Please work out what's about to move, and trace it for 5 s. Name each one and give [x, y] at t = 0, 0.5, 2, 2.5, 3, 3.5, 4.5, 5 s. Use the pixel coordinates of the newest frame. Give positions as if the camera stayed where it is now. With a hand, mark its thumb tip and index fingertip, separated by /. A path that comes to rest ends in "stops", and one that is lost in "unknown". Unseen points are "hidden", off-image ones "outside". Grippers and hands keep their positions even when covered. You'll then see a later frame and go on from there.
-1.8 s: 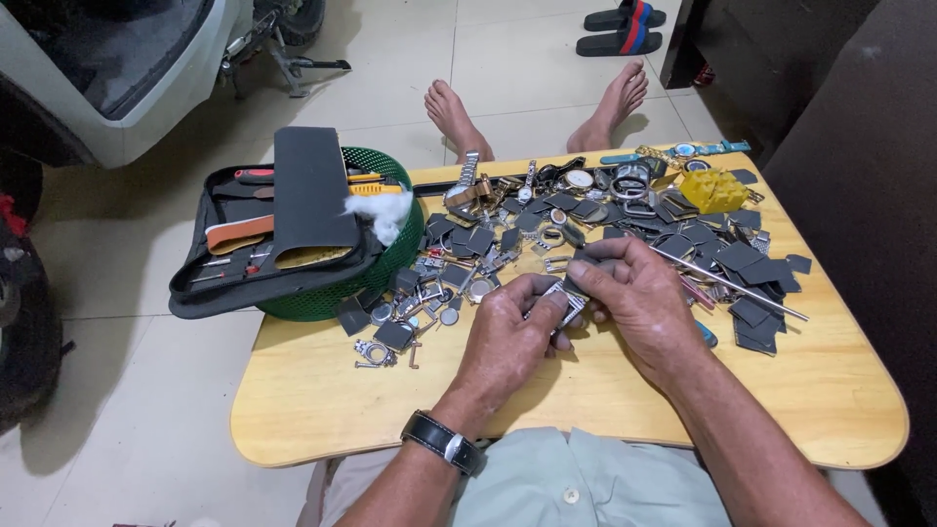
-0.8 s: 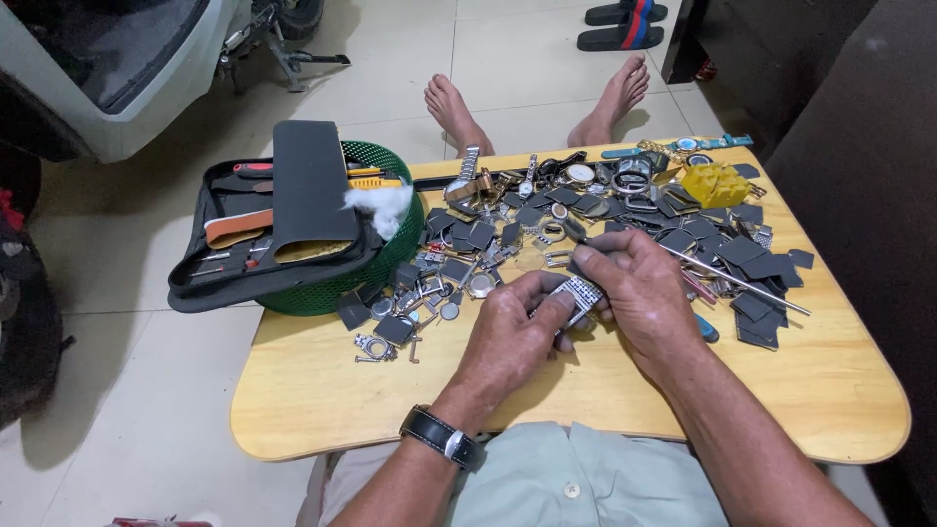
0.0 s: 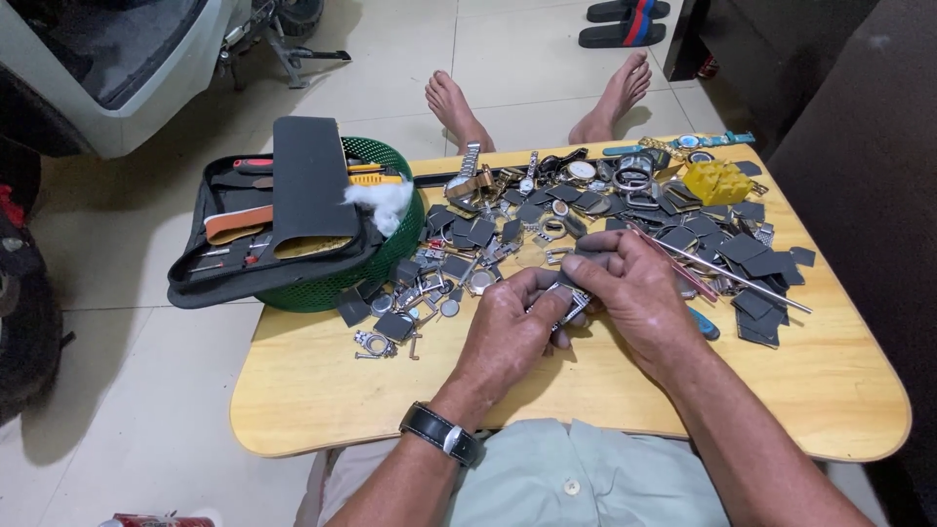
small dark gray sandpaper piece: [568, 277] [575, 265] [584, 259] [575, 267] [576, 275] [579, 266] stops
left hand: [564, 297]/[574, 292] [567, 298]/[576, 292] [567, 298]/[578, 288] [555, 286]/[565, 276] [552, 283]/[562, 275] [554, 285]/[565, 278] [559, 286]/[570, 276] [564, 296]/[577, 284]
right hand: [568, 260]/[583, 242] [584, 249]/[596, 240] [593, 250]/[598, 235] [581, 256]/[590, 236] [577, 261]/[592, 236] [584, 254]/[595, 239] [588, 247]/[599, 236] [584, 254]/[593, 241]

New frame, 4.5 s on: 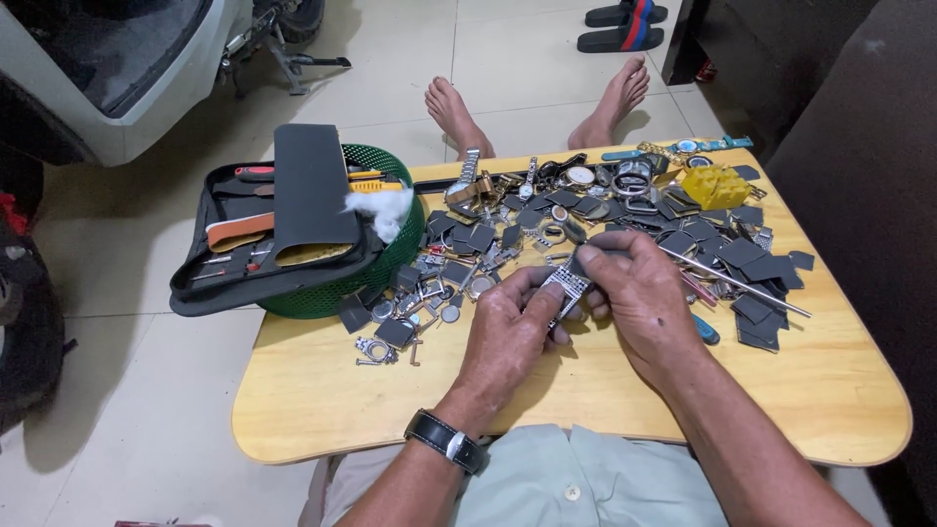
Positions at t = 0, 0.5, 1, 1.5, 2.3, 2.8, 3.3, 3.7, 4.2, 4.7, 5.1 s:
small dark gray sandpaper piece: [577, 265] [579, 268] [566, 270] [574, 264] [564, 284] [574, 275] [577, 280] [572, 279] [569, 273] [567, 278] [578, 266]
right hand: [584, 251]/[595, 239] [580, 257]/[590, 244] [570, 256]/[585, 245] [577, 252]/[586, 247] [558, 273]/[578, 250] [577, 259]/[589, 245] [579, 269]/[597, 241] [575, 270]/[598, 245] [574, 263]/[582, 249] [569, 272]/[568, 255] [585, 256]/[595, 245]

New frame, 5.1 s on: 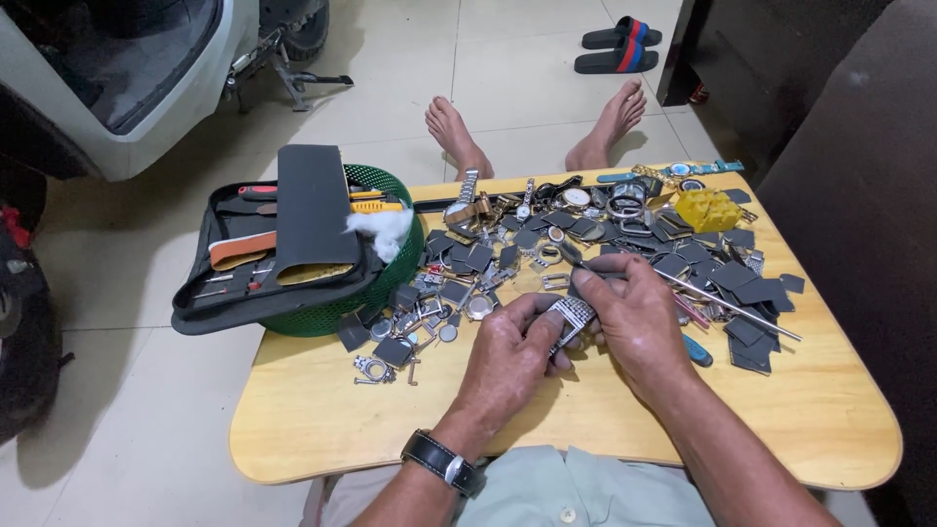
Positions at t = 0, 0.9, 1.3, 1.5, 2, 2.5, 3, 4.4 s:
small dark gray sandpaper piece: [577, 287] [578, 297] [572, 298] [568, 298] [565, 305] [559, 294] [562, 299] [574, 294]
right hand: [583, 277]/[593, 266] [579, 290]/[583, 267] [573, 291]/[579, 267] [572, 289]/[578, 269] [566, 298]/[574, 273] [561, 290]/[576, 269] [563, 294]/[579, 264] [577, 285]/[597, 260]

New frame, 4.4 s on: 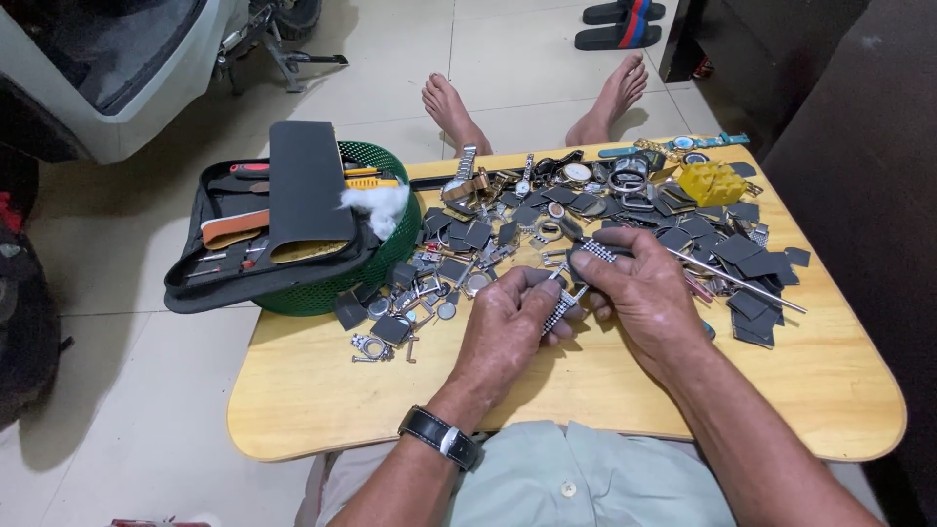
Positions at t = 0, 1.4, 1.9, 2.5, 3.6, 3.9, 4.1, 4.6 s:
right hand: [579, 258]/[600, 234] [584, 250]/[601, 233] [572, 255]/[591, 241] [570, 256]/[591, 242] [567, 267]/[583, 242] [562, 268]/[580, 241] [569, 259]/[585, 237] [580, 249]/[589, 241]

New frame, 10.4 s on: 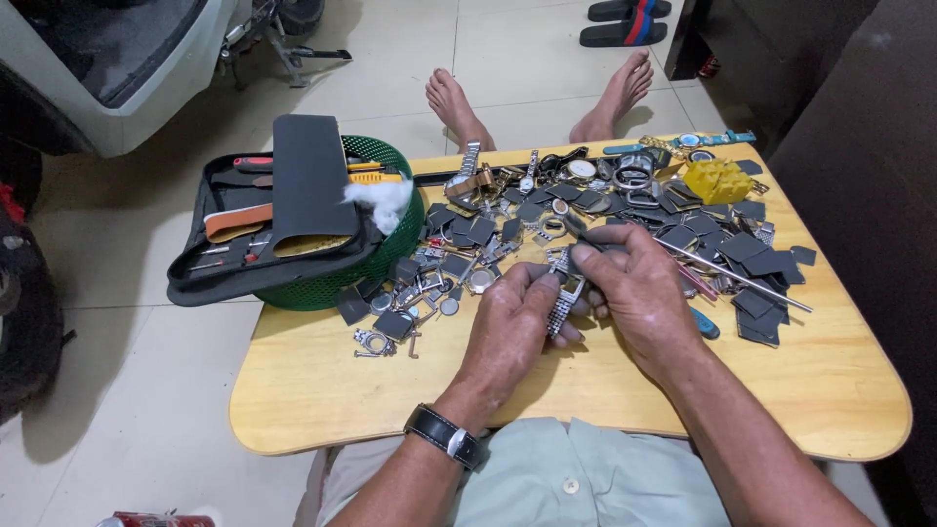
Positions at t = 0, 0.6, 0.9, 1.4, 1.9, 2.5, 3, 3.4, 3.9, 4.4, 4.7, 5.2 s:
silver metal-link watch with rectangular case: [567, 290] [568, 288] [564, 290] [561, 286] [574, 299] [577, 292] [573, 295] [570, 299] [580, 300] [578, 301] [581, 301] [573, 300]
left hand: [548, 281]/[566, 283] [548, 285]/[565, 284] [548, 287]/[568, 282] [542, 286]/[564, 277] [553, 296]/[577, 292] [553, 293]/[574, 287] [551, 294]/[575, 291] stops

